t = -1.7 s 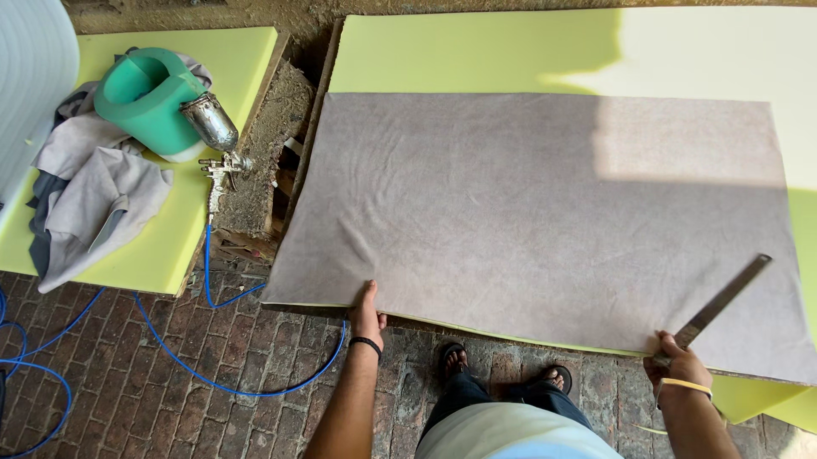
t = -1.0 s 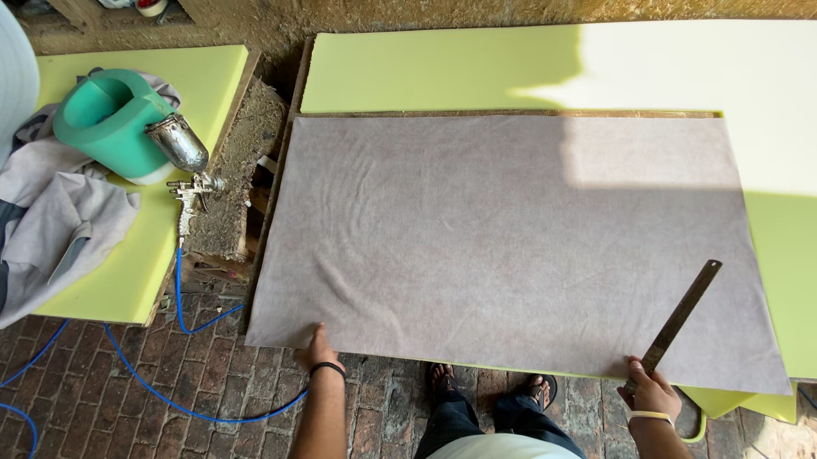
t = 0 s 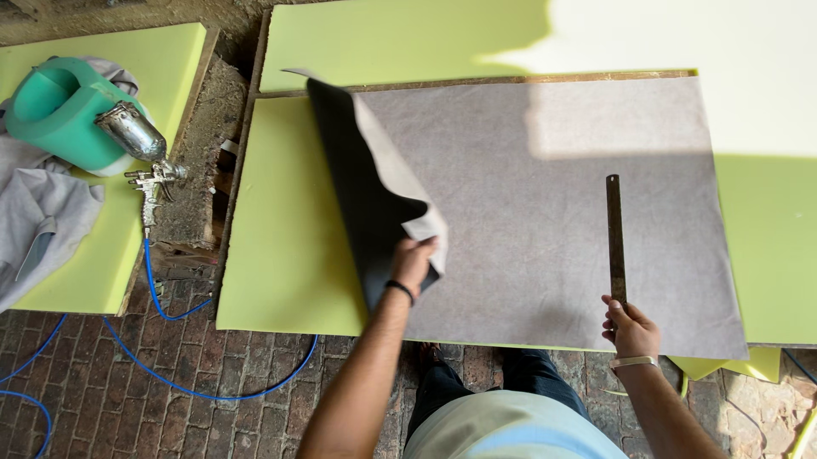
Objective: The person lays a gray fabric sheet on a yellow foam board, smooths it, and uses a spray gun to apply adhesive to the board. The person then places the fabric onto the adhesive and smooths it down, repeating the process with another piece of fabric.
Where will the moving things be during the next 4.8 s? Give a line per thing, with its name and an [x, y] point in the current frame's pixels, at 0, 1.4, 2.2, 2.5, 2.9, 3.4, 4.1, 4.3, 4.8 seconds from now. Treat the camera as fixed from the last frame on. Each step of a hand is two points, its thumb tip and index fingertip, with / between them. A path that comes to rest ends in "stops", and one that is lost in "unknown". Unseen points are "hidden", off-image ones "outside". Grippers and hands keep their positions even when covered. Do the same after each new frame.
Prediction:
gray fabric sheet: [523, 217] [588, 180] [551, 200] stops
metal ruler: [615, 245] [676, 233] hidden hidden hidden hidden hidden hidden hidden
metal spray gun: [147, 163] [147, 163] [147, 163] [147, 163] [147, 163] [173, 161] [198, 142] [257, 139] [439, 88]
blue air hose: [204, 395] [204, 395] [204, 395] [204, 395] [204, 395] [204, 395] [204, 395] [204, 395] [331, 338]
left hand: [436, 239]/[441, 239] [456, 312]/[458, 311] [312, 299]/[320, 294] [285, 282]/[295, 281] [224, 260]/[226, 257] [205, 206]/[193, 209] [235, 216]/[227, 205] [272, 246]/[256, 207] [300, 345]/[285, 356]
right hand: [612, 302]/[604, 299] [543, 263]/[542, 254] [351, 252]/[349, 260] [325, 228]/[320, 231] [273, 215]/[272, 221] [218, 208]/[220, 213] [215, 216]/[249, 179] [275, 193]/[302, 166] [433, 133]/[435, 114]

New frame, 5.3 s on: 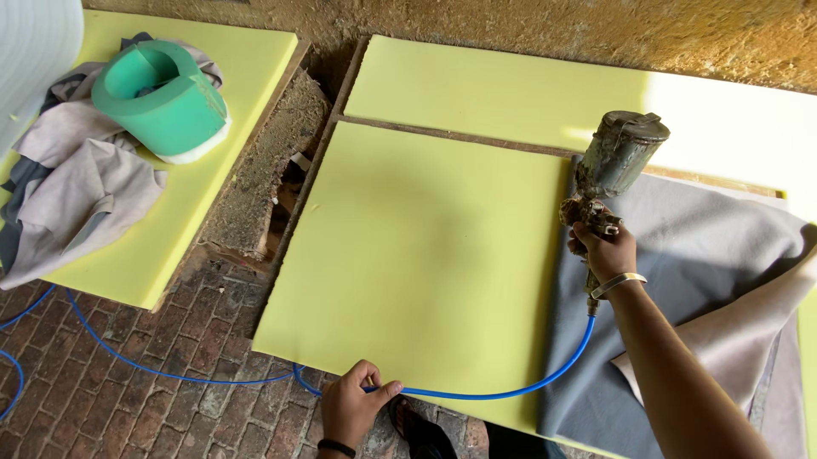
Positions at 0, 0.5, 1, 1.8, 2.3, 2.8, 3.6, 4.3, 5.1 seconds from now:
metal spray gun: [603, 191] [621, 160] [532, 123] [378, 107] [315, 222] [364, 283] [574, 236] [501, 129] [527, 276]
blue air hose: [428, 393] [476, 375] [445, 374] [372, 381] [364, 443] outside [536, 450] [455, 403] outside
left hand: [399, 381]/[374, 384] [450, 376]/[422, 380] [422, 379]/[399, 386] [356, 394]/[339, 406] [347, 452]/[323, 451] outside [509, 453]/[480, 437] [435, 416]/[415, 418] outside/[458, 442]
right hand: [578, 225]/[581, 213] [594, 190]/[593, 191] [515, 158]/[516, 158] [379, 141]/[384, 142] [339, 254]/[341, 253] [392, 313]/[393, 308] [573, 269]/[569, 266] [484, 166]/[487, 165] [541, 310]/[534, 292]

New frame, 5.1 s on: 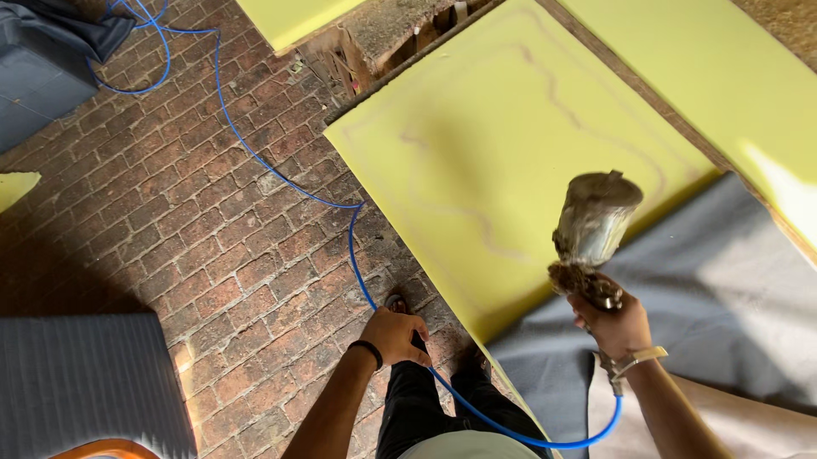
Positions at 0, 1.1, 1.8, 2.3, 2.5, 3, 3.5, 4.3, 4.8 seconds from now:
metal spray gun: [590, 255] [777, 207] [654, 251] [546, 141] [546, 148] [586, 123] [577, 105] outside outside
blue air hose: [440, 379] [466, 356] [455, 371] [410, 347] [400, 335] [370, 282] [343, 210] [325, 105] [308, 106]
left hand: [426, 367]/[420, 340] [449, 346]/[436, 329] [443, 356]/[433, 330] [385, 340]/[373, 319] [376, 321]/[366, 301] [343, 265]/[337, 245] [321, 184]/[319, 168] [317, 89]/[321, 93] [326, 78]/[330, 81]
right hand: [575, 298]/[581, 281] [688, 236]/[697, 225] [623, 292]/[621, 284] [524, 189]/[529, 170] [531, 199]/[536, 193] [572, 168]/[575, 172] [558, 153]/[563, 159] [403, 35]/[435, 39] [387, 53]/[430, 49]

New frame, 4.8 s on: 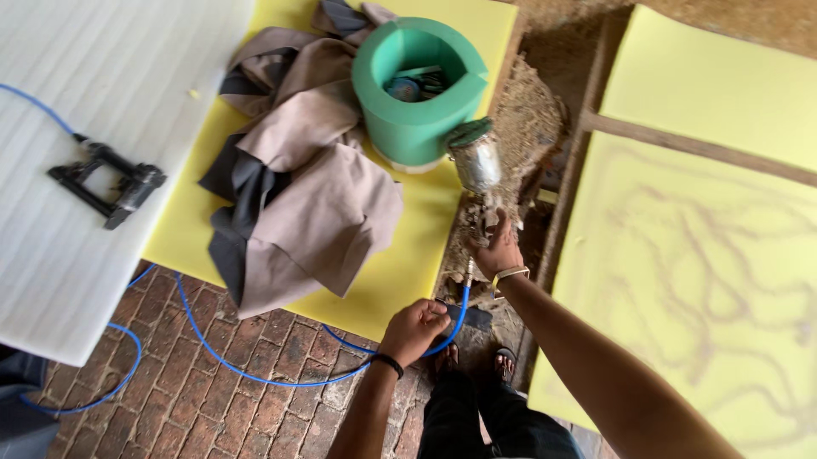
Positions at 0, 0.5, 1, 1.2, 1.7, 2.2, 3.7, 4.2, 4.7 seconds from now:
blue air hose: [434, 351] [360, 383] stops
left hand: [450, 318]/[442, 311] [571, 351]/[566, 344] outside outside outside outside outside outside [604, 393]/[591, 388]
right hand: [466, 240]/[502, 210] [677, 390]/[665, 402] outside outside outside outside outside outside outside

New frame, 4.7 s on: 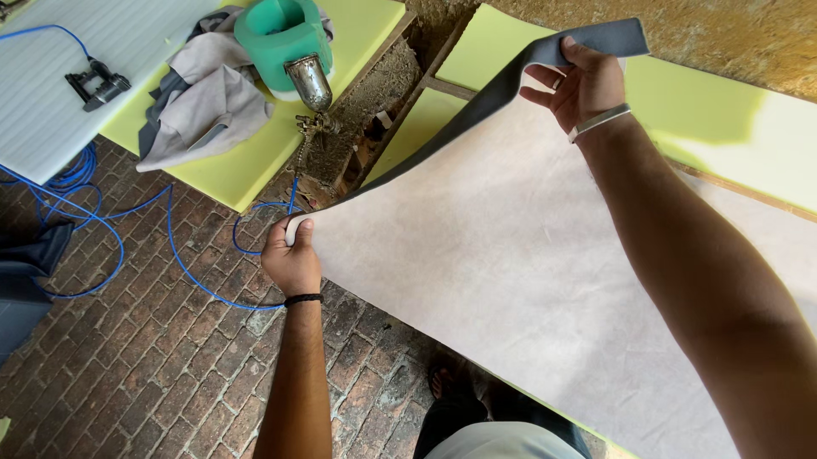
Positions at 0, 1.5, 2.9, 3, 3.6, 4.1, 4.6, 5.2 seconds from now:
gray fabric sheet: [549, 255] [497, 239] [548, 265] [552, 274] [546, 257] [565, 316] stops
left hand: [308, 221]/[301, 216] [333, 269]/[332, 270] [473, 209]/[469, 175] [492, 223]/[502, 191] [464, 153]/[472, 125] [462, 137]/[463, 110] [456, 135]/[457, 108] [431, 177]/[411, 147]
right hand: [567, 37]/[549, 41] [449, 108]/[455, 111] [434, 134]/[431, 140] [430, 138]/[426, 144] [416, 116]/[425, 119] [511, 147]/[537, 130] [621, 202]/[659, 188] [631, 187]/[672, 175]

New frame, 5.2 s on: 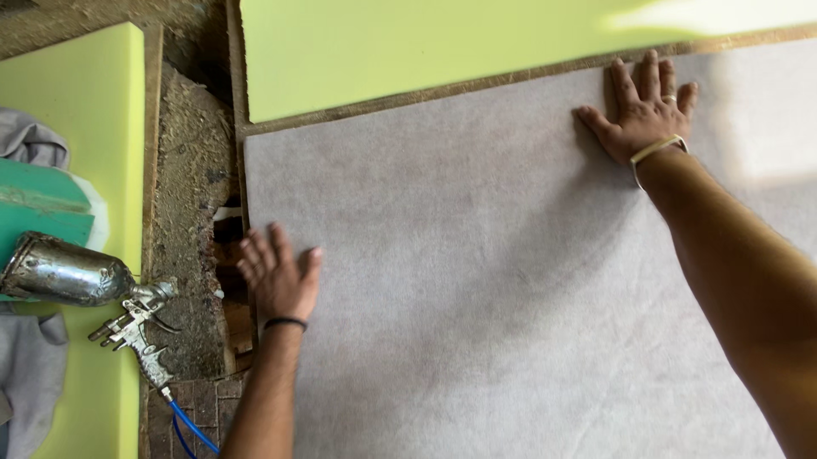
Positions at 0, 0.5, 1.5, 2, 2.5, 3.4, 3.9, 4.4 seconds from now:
left hand: [321, 245]/[269, 219] [420, 200]/[391, 161] [456, 231]/[418, 193] outside/[647, 407] [322, 381]/[267, 373] [359, 191]/[317, 152] [335, 167]/[291, 135] [511, 313]/[485, 265]
right hand: [576, 109]/[615, 55] [620, 100]/[672, 48] [742, 433]/[816, 418] [735, 410]/[803, 383] [701, 370]/[749, 341] [480, 180]/[506, 126] [560, 167]/[599, 115] [675, 361]/[727, 322]

